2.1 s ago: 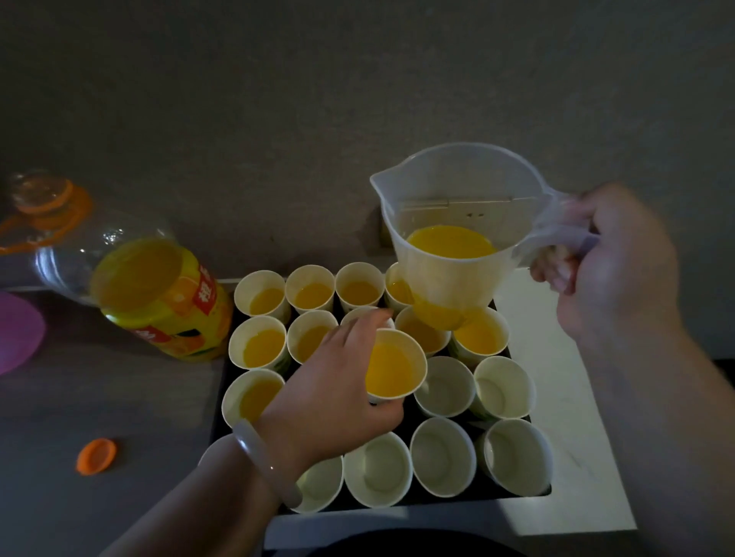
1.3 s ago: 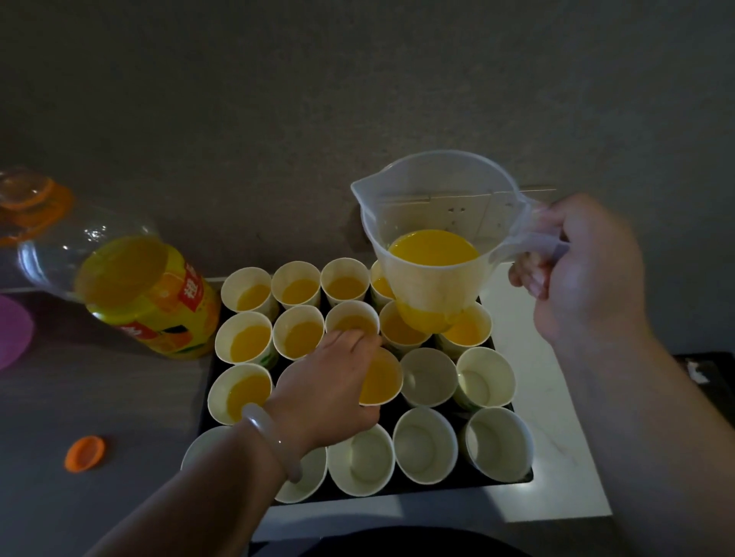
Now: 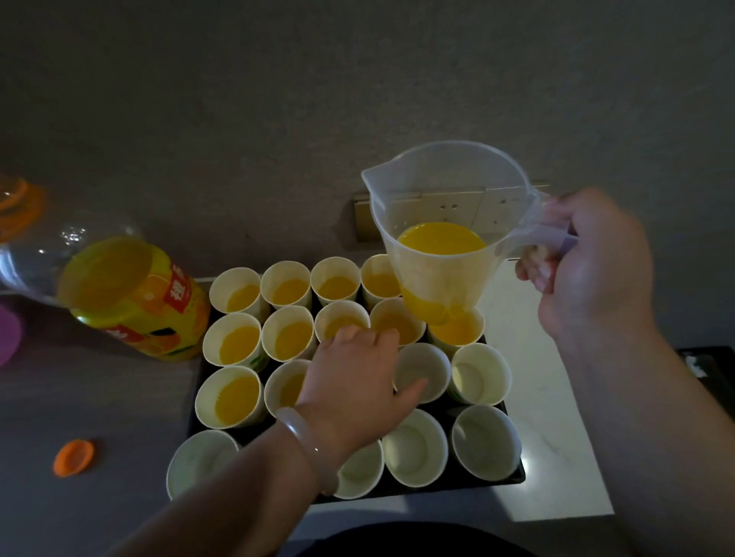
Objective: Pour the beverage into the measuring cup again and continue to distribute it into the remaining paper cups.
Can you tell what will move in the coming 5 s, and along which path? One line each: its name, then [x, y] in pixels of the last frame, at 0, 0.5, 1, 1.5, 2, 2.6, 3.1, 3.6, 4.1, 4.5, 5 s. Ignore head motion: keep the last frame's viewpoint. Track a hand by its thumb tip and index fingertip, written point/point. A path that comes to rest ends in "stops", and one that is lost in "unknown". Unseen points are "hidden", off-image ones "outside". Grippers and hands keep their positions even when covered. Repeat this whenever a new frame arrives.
clear plastic measuring jug: [448, 232] [464, 227] [475, 216] [426, 232] [393, 240] [387, 247] [382, 250] [375, 249] [373, 250] [373, 250] [380, 247]
white paper cup: [423, 371] [429, 368] [407, 340] [320, 276] [315, 280] [311, 286] stops
left hand: [430, 371]/[394, 342] [446, 384]/[409, 342] [429, 364]/[404, 302] [343, 300]/[307, 236] [330, 308]/[299, 235] [332, 314]/[304, 240] [342, 322]/[315, 241] [339, 320]/[304, 239] [344, 321]/[302, 239] stops
right hand: [542, 208]/[531, 249] [559, 211]/[550, 250] [571, 194]/[552, 234] [513, 193]/[513, 236] [429, 189]/[471, 206] [405, 198]/[465, 213] [391, 200]/[457, 209] [381, 199]/[448, 203] [375, 195]/[448, 208] [373, 194]/[442, 208] [406, 189]/[455, 211]

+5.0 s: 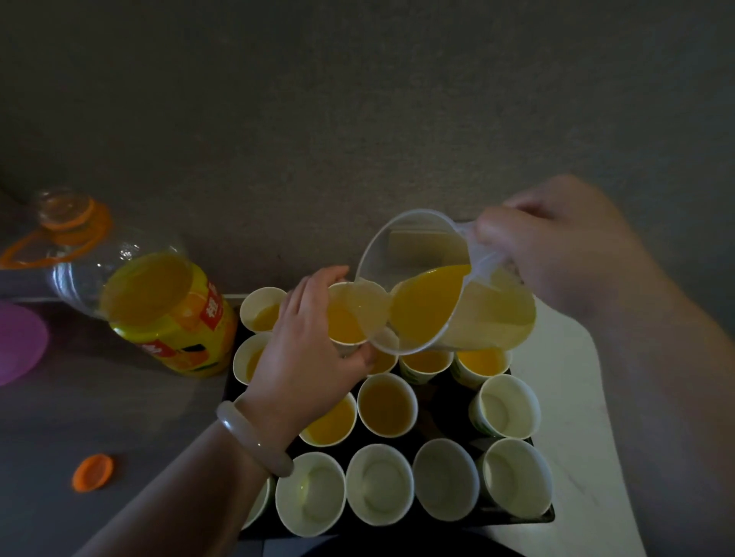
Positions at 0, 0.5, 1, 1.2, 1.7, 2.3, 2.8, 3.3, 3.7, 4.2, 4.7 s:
clear plastic measuring jug: [441, 283] [465, 256] [517, 234] [525, 236] [537, 240] [535, 246] [530, 246] [542, 245] [548, 245] [553, 235] [547, 227]
white paper cup: [356, 314] [373, 323] [451, 365] [461, 372] [471, 383] [455, 398] [452, 403] stops
white paper cup: [506, 408] [506, 408] [506, 408] [506, 408] [506, 408] [506, 408] [506, 408] [506, 408] [506, 408] [513, 404] [453, 327]
left hand: [387, 347]/[349, 263] [399, 347]/[370, 275] [478, 395]/[461, 322] [486, 400]/[471, 326] [493, 403]/[490, 325] [462, 411]/[475, 354] [453, 417]/[478, 360] [499, 395]/[509, 345] [489, 413]/[531, 358] [512, 421]/[534, 353] [482, 362]/[471, 293]
right hand: [471, 230]/[516, 253] [566, 212]/[581, 241] [620, 216]/[625, 253] [629, 216]/[634, 250] [642, 219]/[646, 251] [628, 218]/[642, 257] [623, 220]/[635, 256] [642, 224]/[644, 261] [643, 220]/[658, 258] [644, 211]/[653, 244] [643, 200]/[649, 238]

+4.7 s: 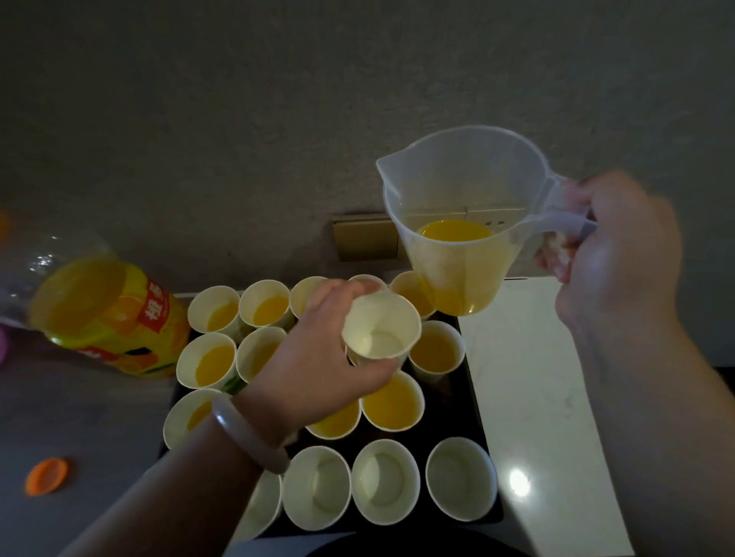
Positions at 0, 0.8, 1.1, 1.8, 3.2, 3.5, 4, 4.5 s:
clear plastic measuring jug: [464, 218] [387, 268] [380, 266] [366, 276] [388, 269] [413, 248] [464, 221] [479, 220]
white paper cup: [381, 327] [313, 303] [310, 306] [308, 306] [308, 303] [318, 298] [416, 359] [470, 380]
left hand: [407, 364]/[393, 291] [333, 333]/[304, 242] [331, 333]/[304, 244] [329, 336]/[299, 241] [329, 337]/[292, 241] [343, 328]/[299, 235] [438, 401]/[414, 299] [477, 412]/[483, 322]
right hand: [564, 184]/[564, 228] [410, 213]/[466, 233] [397, 208]/[464, 223] [384, 217]/[448, 222] [449, 215]/[475, 247] [509, 213]/[518, 244] [571, 209]/[582, 241] [580, 217]/[582, 246]

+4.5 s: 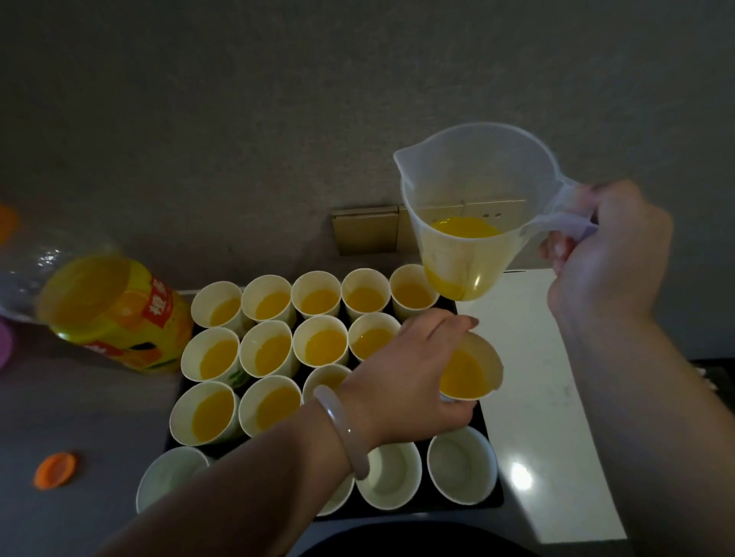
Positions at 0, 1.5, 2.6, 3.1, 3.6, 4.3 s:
clear plastic measuring jug: [475, 209] [469, 225] [459, 239] [451, 238] [433, 233] [372, 255]
white paper cup: [469, 366] [458, 396] [453, 392] stops
white paper cup: [462, 465] [462, 465] [472, 466] [480, 474] [339, 330] [298, 303]
left hand: [476, 397]/[481, 310] [438, 403]/[480, 351] [479, 515]/[455, 440] [491, 522]/[478, 420] [373, 369]/[333, 295] [326, 329]/[292, 266]
right hand: [573, 204]/[575, 232] [568, 217]/[575, 250] [558, 227]/[568, 261] [551, 225]/[563, 260] [540, 212]/[550, 248] [437, 193]/[455, 230]

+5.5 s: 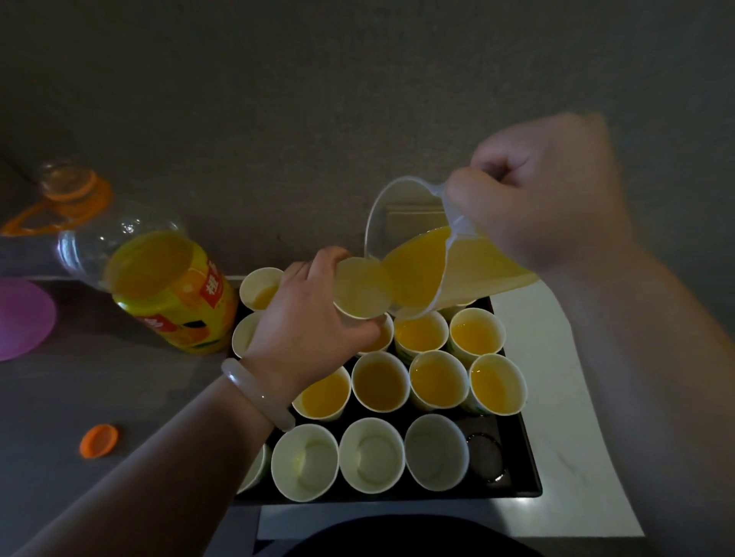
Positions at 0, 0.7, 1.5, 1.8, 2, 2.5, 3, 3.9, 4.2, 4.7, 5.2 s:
clear plastic measuring jug: [443, 249] [442, 255] [442, 253] [446, 251] [451, 250] [469, 233] [511, 214] [525, 221] [527, 228] stops
white paper cup: [362, 287] [361, 292] [362, 291] [364, 289] [366, 290] [373, 279] [424, 309] [541, 452] [526, 461] [511, 456] [510, 455]
left hand: [386, 313]/[353, 247] [390, 317]/[352, 246] [390, 315]/[347, 243] [390, 314]/[351, 242] [391, 312]/[352, 240] [403, 306]/[364, 248] [466, 343]/[429, 272] [553, 484]/[565, 394] [529, 483]/[551, 407] [504, 476]/[529, 412] [534, 481]/[531, 405]
right hand: [460, 179]/[513, 206] [456, 186]/[512, 211] [457, 182]/[509, 210] [460, 180]/[518, 204] [470, 180]/[530, 201] [560, 176]/[572, 210] [636, 186]/[640, 208] [643, 197]/[668, 219] [643, 197]/[664, 225] [636, 200]/[653, 226] [640, 202]/[659, 227]

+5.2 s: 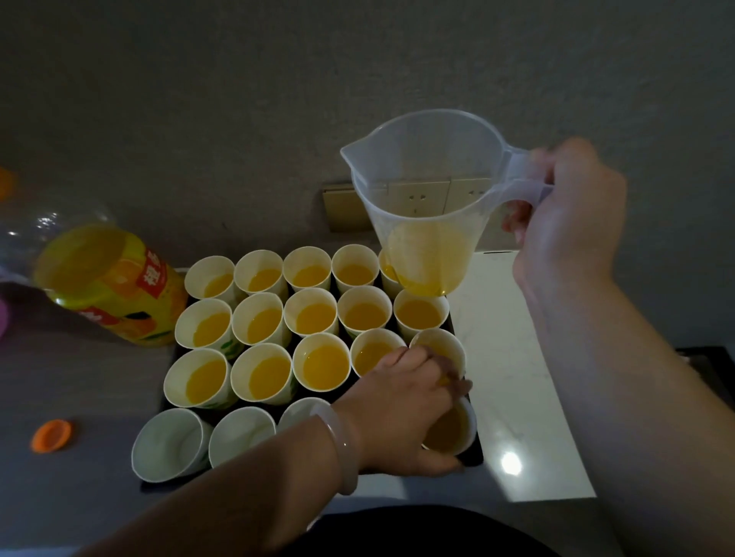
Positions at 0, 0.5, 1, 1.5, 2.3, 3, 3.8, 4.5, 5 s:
clear plastic measuring jug: [430, 201] [444, 190] [438, 190] [438, 190] [417, 191] [401, 190] [347, 206] [334, 221] [323, 222]
white paper cup: [375, 428] [375, 428] [375, 428] [375, 428] [375, 428] [363, 407] [283, 261] [285, 266] [293, 270]
left hand: [461, 449]/[466, 377] [471, 371]/[437, 310] [462, 360]/[437, 304] [472, 361]/[436, 307] [397, 475]/[378, 396] [374, 436]/[370, 362] [310, 288]/[263, 202] [313, 299]/[274, 212] [319, 302]/[277, 219]
right hand: [536, 163]/[546, 185] [552, 158]/[563, 183] [543, 159]/[549, 180] [542, 159]/[559, 180] [519, 158]/[530, 179] [506, 154]/[512, 176] [391, 127]/[420, 165] [336, 131]/[389, 160] [326, 126]/[375, 162]

